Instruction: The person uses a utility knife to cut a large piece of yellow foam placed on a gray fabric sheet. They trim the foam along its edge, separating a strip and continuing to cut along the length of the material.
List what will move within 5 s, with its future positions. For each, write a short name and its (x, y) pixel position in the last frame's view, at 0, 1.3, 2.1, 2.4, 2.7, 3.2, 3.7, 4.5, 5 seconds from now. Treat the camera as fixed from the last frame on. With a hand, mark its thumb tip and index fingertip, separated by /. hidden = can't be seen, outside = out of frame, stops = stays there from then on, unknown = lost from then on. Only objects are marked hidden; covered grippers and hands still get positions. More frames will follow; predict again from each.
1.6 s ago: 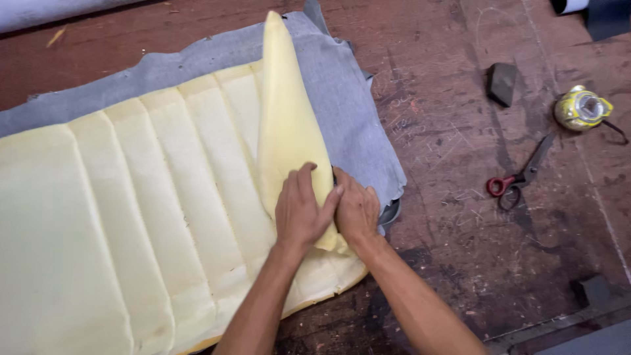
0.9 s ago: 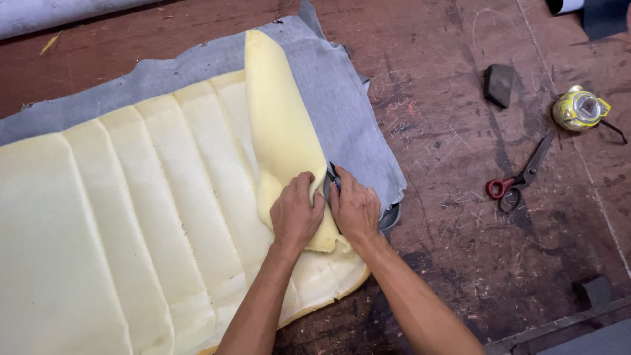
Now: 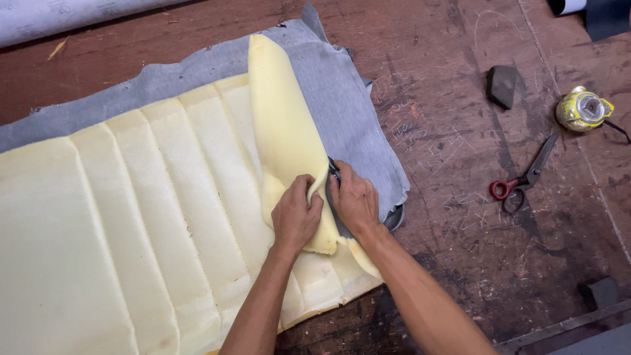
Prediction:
small blue-handled thread snips: (334, 171) (334, 165) (332, 158) (337, 163) (331, 153) (331, 155) (329, 144) (327, 135) (328, 133)
left hand: (316, 193)/(311, 181) (313, 193)/(310, 184) (309, 195)/(307, 185) (309, 194)/(307, 185) (308, 195)/(306, 186) (305, 195)/(305, 186) (306, 197)/(305, 188) stops
right hand: (333, 178)/(338, 162) (333, 172)/(337, 157) (332, 165)/(336, 150) (334, 168)/(341, 152) (328, 161)/(334, 146) (330, 164)/(337, 146) (328, 153)/(333, 140) (327, 141)/(332, 130) (325, 141)/(332, 125)

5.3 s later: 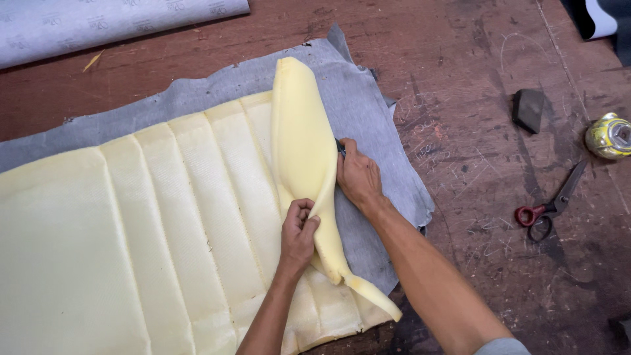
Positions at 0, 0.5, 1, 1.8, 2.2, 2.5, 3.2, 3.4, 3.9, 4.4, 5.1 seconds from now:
small blue-handled thread snips: (341, 148) (340, 151) (337, 141) (331, 133) (334, 141) (331, 129) (331, 132) (329, 121) (328, 119) (328, 120) (325, 110)
left hand: (317, 217)/(317, 207) (312, 220)/(311, 210) (307, 223)/(307, 214) (301, 224)/(301, 215) (299, 224)/(299, 215) (301, 225)/(300, 216) (300, 227)/(299, 218) (301, 229)/(301, 220) stops
right hand: (338, 152)/(344, 142) (335, 157)/(343, 141) (335, 146)/(341, 134) (327, 139)/(335, 128) (330, 145)/(338, 129) (327, 136)/(337, 122) (324, 136)/(336, 120) (323, 132)/(336, 113) (324, 126)/(333, 114) (316, 131)/(331, 113) (314, 121)/(329, 107)

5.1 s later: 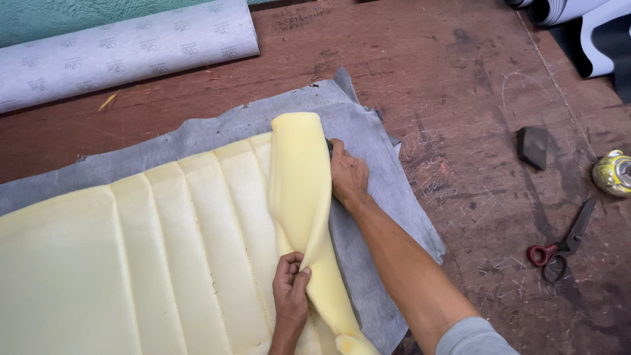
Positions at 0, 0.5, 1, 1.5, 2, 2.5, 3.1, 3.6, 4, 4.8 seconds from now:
small blue-handled thread snips: (330, 147) (344, 145) (301, 172) (345, 161) (337, 150) (327, 142) (329, 143) (329, 136) (327, 134) (324, 130)
left hand: (307, 269)/(307, 259) (303, 265)/(299, 253) (277, 201)/(264, 190) (334, 195)/(310, 178) (309, 192)/(306, 186) (305, 193)/(303, 187) (298, 194)/(300, 189) (293, 196)/(295, 191) (294, 195)/(296, 191) (285, 197)/(286, 192)
right hand: (319, 158)/(334, 143) (338, 150)/(347, 139) (298, 181)/(306, 165) (341, 167)/(352, 148) (335, 157)/(341, 139) (325, 149)/(330, 134) (327, 150)/(334, 132) (330, 141)/(332, 128) (324, 142)/(331, 124) (323, 135)/(327, 123)

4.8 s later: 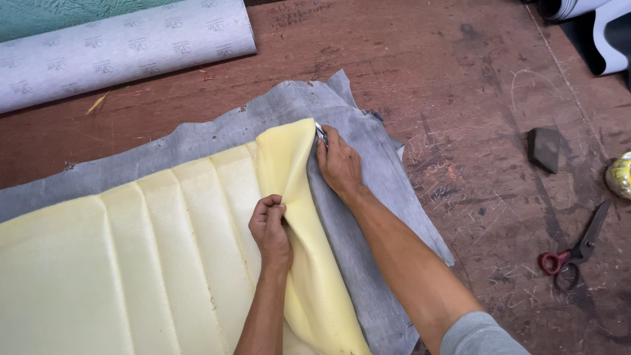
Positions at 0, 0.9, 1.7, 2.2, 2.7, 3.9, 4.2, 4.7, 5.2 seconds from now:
large ribbed yellow foam sheet: (202, 273) (203, 274) (205, 275) (205, 276) (198, 291) (204, 292) (204, 296) stops
small blue-handled thread snips: (321, 134) (318, 131) (327, 123) (317, 139) (373, 234) outside outside outside outside
left hand: (281, 205)/(283, 200) (283, 209)/(284, 203) (275, 213)/(276, 206) (280, 213)/(282, 207) (328, 237)/(310, 216) outside/(336, 351) outside/(335, 344) outside/(329, 336) outside/(328, 336)
right hand: (321, 140)/(325, 127) (320, 139)/(323, 126) (326, 132)/(331, 120) (306, 137)/(309, 128) (363, 236)/(350, 233) outside outside outside outside/(385, 341)

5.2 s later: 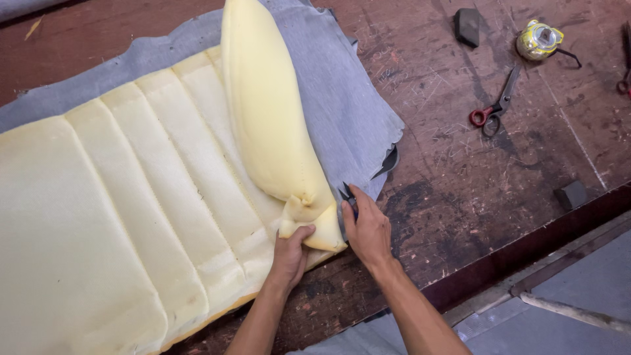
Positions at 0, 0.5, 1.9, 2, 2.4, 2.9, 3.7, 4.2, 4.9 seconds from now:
small blue-handled thread snips: (349, 199) (348, 216) (344, 217) (343, 217) (344, 220) (345, 221) (343, 221) (341, 209) (341, 210)
right hand: (346, 204)/(353, 187) (345, 222)/(351, 202) (343, 223)/(349, 207) (343, 223)/(347, 208) (344, 226)/(350, 210) (343, 228)/(349, 210) (342, 229)/(350, 210) (343, 216)/(346, 202) (339, 218)/(346, 200)

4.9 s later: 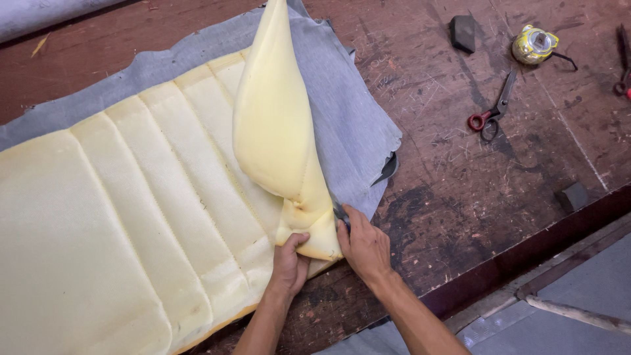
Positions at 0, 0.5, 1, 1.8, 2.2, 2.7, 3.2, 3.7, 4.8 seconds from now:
small blue-handled thread snips: (341, 214) (345, 227) (342, 233) (350, 249) (345, 243) (343, 242) (342, 241) (341, 241) (338, 237)
left hand: (305, 233)/(302, 214) (299, 233)/(300, 217) (300, 233)/(301, 217) (322, 223)/(321, 221) (322, 214)/(327, 213) (330, 213)/(328, 210) (327, 214)/(326, 210) (325, 213)/(324, 207) (320, 215)/(317, 209)
right hand: (340, 222)/(346, 204) (346, 233)/(351, 216) (345, 238)/(346, 223) (349, 252)/(336, 245) (353, 238)/(332, 242) (351, 234)/(330, 243) (350, 231)/(329, 242) stops

